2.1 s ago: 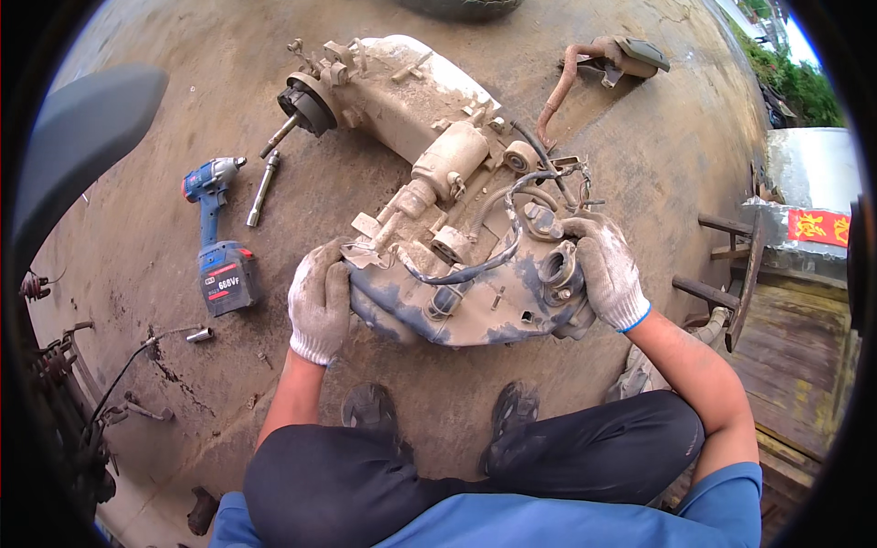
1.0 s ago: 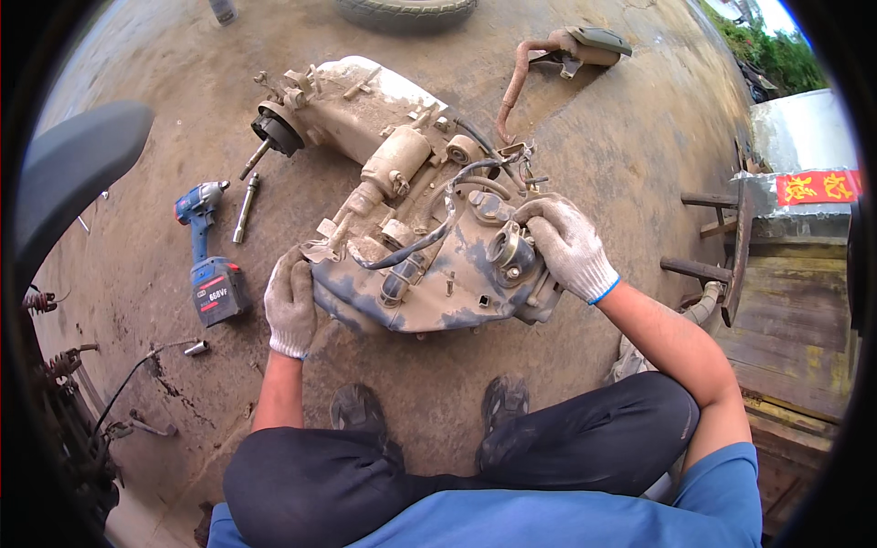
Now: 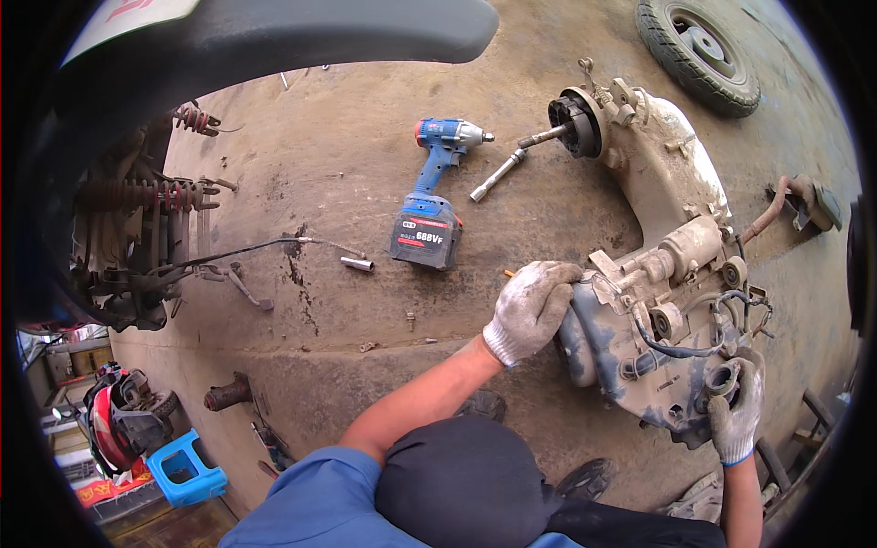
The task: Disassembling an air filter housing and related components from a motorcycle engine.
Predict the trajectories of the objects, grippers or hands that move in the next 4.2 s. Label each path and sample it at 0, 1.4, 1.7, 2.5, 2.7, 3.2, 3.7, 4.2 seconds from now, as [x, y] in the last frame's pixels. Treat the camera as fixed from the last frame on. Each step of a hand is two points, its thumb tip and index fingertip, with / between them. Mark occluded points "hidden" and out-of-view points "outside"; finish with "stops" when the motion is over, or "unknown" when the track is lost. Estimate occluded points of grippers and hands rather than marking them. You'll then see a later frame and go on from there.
dusty scooter engine: [669, 281] [667, 267] [662, 268] [664, 258] [675, 258] [674, 262] [670, 248] [686, 278]
blue cordless impact wrench: [432, 185] [432, 185] [432, 185] [432, 185] [432, 185] [432, 185] [370, 284] [264, 436]
long chrome socket extension: [497, 175] [497, 175] [497, 175] [494, 155] [511, 267] [427, 338] stops
short chrome socket: [356, 263] [359, 267] [366, 295] [350, 336] stops
left hand: [562, 288]/[573, 272] [361, 275]/[364, 256] [371, 299]/[367, 288] [506, 170]/[503, 165] [501, 278]/[505, 263] [430, 209]/[409, 195] [385, 292]/[379, 277] [264, 421]/[269, 416]
right hand: [716, 404]/[733, 369] [698, 410]/[714, 368] [700, 409]/[716, 367] [687, 411]/[706, 375] [691, 411]/[707, 376] [688, 412]/[705, 376] [723, 367]/[737, 332] [696, 399]/[712, 364]

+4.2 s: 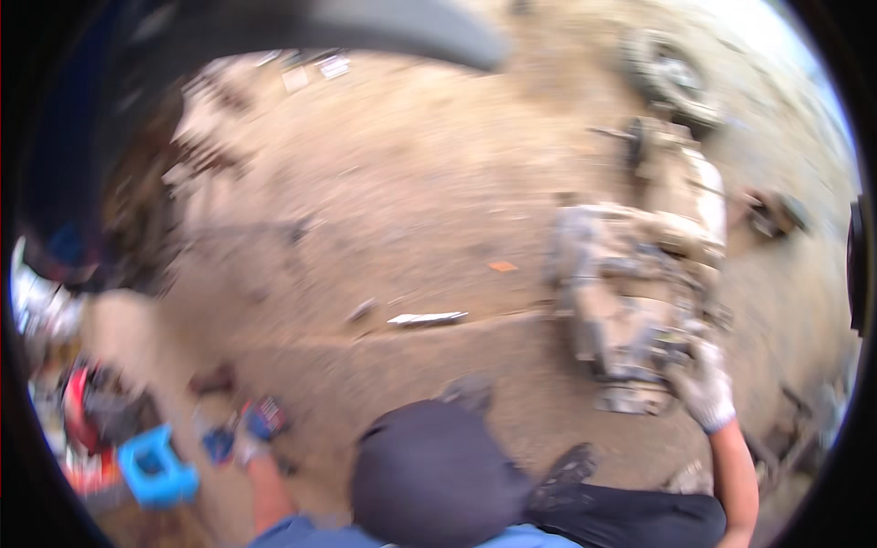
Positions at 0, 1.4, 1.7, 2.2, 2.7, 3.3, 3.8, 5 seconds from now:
dusty scooter engine: [651, 267] [631, 248] stops
blue cordless impact wrench: [241, 430] [220, 428] stops
left hand: [238, 417]/[243, 413] [676, 387]/[682, 367] [685, 391]/[689, 369] [691, 371]/[693, 349] [689, 377]/[697, 356] [689, 383]/[690, 361] [684, 372]/[681, 352] [304, 182]/[296, 183]
right hand: [670, 369]/[681, 337] [645, 411]/[655, 355] [662, 417]/[663, 377] [668, 401]/[668, 360] [668, 405]/[669, 369] [658, 411]/[651, 378] [660, 401]/[673, 348] [684, 410]/[674, 407]

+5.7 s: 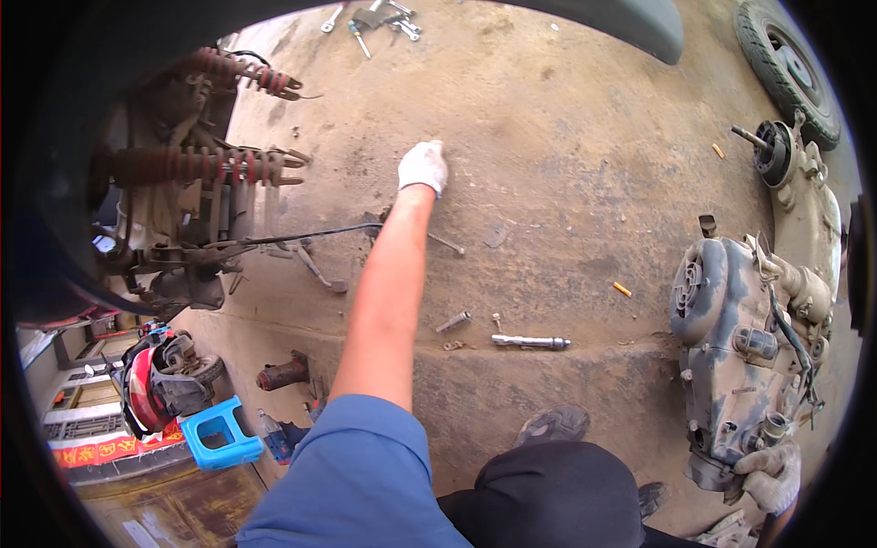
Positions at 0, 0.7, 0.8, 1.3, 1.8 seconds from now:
small bolt: [437, 144] hidden hidden hidden [772, 445]
left hand: [441, 153]/[440, 155] [750, 457]/[780, 437] [749, 463]/[776, 447] [761, 446]/[780, 429] [758, 434]/[775, 418]
right hand: [755, 480]/[746, 472] [771, 436]/[768, 431] [769, 440]/[767, 435] [768, 450]/[767, 434] [760, 451]/[765, 429]

